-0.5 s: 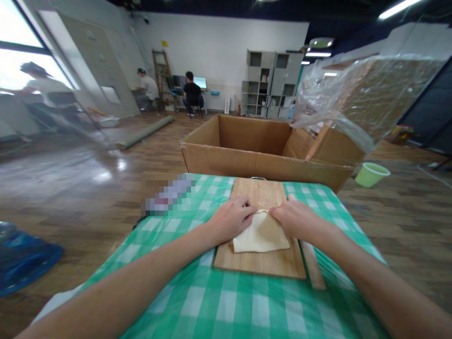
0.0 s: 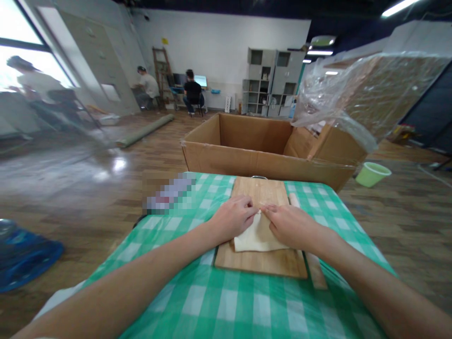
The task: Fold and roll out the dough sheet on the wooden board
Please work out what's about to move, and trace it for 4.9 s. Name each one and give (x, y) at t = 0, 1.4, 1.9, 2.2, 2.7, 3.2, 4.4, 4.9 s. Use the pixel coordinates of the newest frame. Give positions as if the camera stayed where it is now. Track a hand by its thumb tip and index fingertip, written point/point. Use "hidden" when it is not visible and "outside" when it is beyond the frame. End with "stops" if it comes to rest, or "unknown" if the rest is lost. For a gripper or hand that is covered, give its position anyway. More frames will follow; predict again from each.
pale dough sheet: (259, 234) (255, 237) (250, 241) (253, 238) (250, 240) (255, 239) stops
left hand: (254, 215)/(255, 216) (240, 222)/(242, 224) (235, 228)/(248, 215) (227, 208)/(234, 200) (230, 211)/(229, 214) (240, 216)/(247, 215) (241, 220)/(247, 216) (242, 223)/(251, 219)
right hand: (273, 220)/(260, 207) (253, 222)/(241, 213) (248, 229)/(240, 214) (250, 226)/(243, 217) (250, 230)/(243, 216) (253, 222)/(241, 216) (256, 218)/(245, 214) (256, 225)/(247, 219)

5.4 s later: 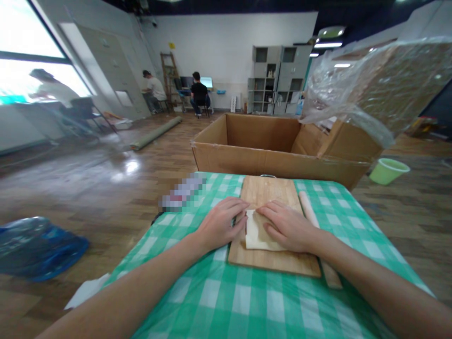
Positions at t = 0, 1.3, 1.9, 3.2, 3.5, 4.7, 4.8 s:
left hand: (246, 218)/(255, 210) (239, 217)/(248, 210) (251, 224)/(260, 213) (258, 227)/(270, 214) stops
right hand: (266, 225)/(256, 216) (262, 225)/(256, 219) (274, 212)/(267, 211) (280, 223)/(277, 221) (278, 222)/(270, 213) (291, 223)/(292, 229) (292, 220)/(294, 231)

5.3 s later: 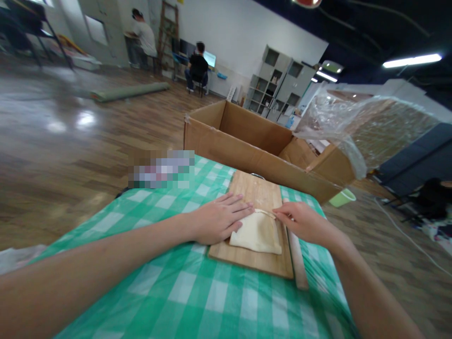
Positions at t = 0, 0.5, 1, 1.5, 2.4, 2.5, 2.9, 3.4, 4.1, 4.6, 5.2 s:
pale dough sheet: (256, 233) (256, 233) (256, 231) (258, 228) (245, 227) (246, 223) (254, 222) (246, 220) (254, 241) (255, 241) (255, 245)
left hand: (242, 225)/(256, 212) (242, 225)/(255, 210) (242, 224)/(250, 207) (241, 211)/(242, 211) (239, 203)/(236, 202) (240, 199)/(237, 197) (232, 228)/(240, 222) (240, 204)/(240, 202) (260, 205)/(254, 209) (257, 214)/(256, 213) (258, 210)/(254, 216)
right hand: (278, 215)/(273, 223) (271, 219)/(274, 219) (270, 219)/(272, 220) (275, 205)/(277, 208) (263, 221)/(266, 225) (266, 215)/(268, 219) (276, 241)/(270, 226) (261, 216)/(262, 211) (258, 214)/(257, 212) (256, 213)/(255, 210) (257, 211)/(256, 215)

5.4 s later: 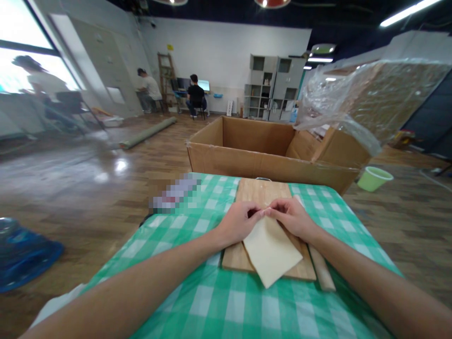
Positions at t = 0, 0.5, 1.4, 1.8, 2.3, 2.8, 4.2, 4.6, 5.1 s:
pale dough sheet: (270, 248) (272, 229) (267, 234) (276, 238) (274, 220) (286, 218) (270, 221) stops
left hand: (266, 212)/(264, 220) (257, 215)/(256, 207) (262, 206)/(259, 202) (271, 210)/(268, 200) (270, 210)/(274, 216) (251, 201)/(256, 199) (255, 231)/(257, 221) (257, 239)/(252, 247) (260, 236)/(250, 242)
right hand: (265, 213)/(267, 217) (278, 202)/(278, 203) (269, 205)/(273, 218) (269, 202)/(273, 215) (280, 188)/(279, 202) (286, 190)/(293, 205) (275, 200)/(271, 198) (275, 200)/(270, 199) (299, 202)/(310, 209)

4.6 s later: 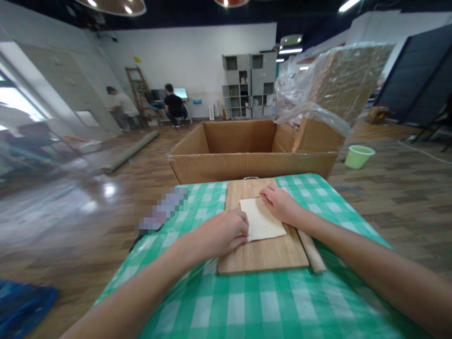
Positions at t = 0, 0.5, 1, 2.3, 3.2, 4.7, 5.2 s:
wooden rolling pin: (304, 235) (304, 235) (305, 221) (256, 194) (254, 195) (253, 198) (258, 195)
left hand: (248, 239)/(245, 248) (252, 236)/(244, 244) (258, 230)/(253, 207) (241, 190)/(239, 189) (241, 193)/(240, 192) (243, 195)/(239, 187) (251, 186)/(249, 180)
right hand: (263, 197)/(260, 197) (286, 195)/(298, 198) (306, 221)/(314, 232) (265, 185)/(263, 185) (267, 188)/(264, 185) (266, 194)/(264, 188) (271, 210)/(267, 194)

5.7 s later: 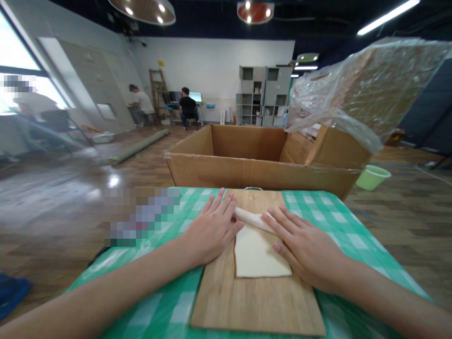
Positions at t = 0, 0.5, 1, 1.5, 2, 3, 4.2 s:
pale dough sheet: (259, 250) (260, 245) (263, 247) (260, 242) (266, 252) (265, 243) (260, 260)
wooden rolling pin: (254, 220) (260, 210) (257, 226) (256, 209) (255, 218) (269, 194) (262, 230)
left hand: (241, 223)/(237, 201) (252, 202)/(245, 189) (250, 249)/(243, 222) (243, 201)/(240, 198) (246, 224)/(242, 208) (252, 274)/(255, 272) (250, 217)/(249, 214)
right hand: (274, 246)/(262, 218) (273, 212)/(269, 202) (277, 225)/(269, 208) (264, 200)/(263, 196) (270, 219)/(266, 204) (269, 213)/(272, 210) (271, 217)/(267, 215)

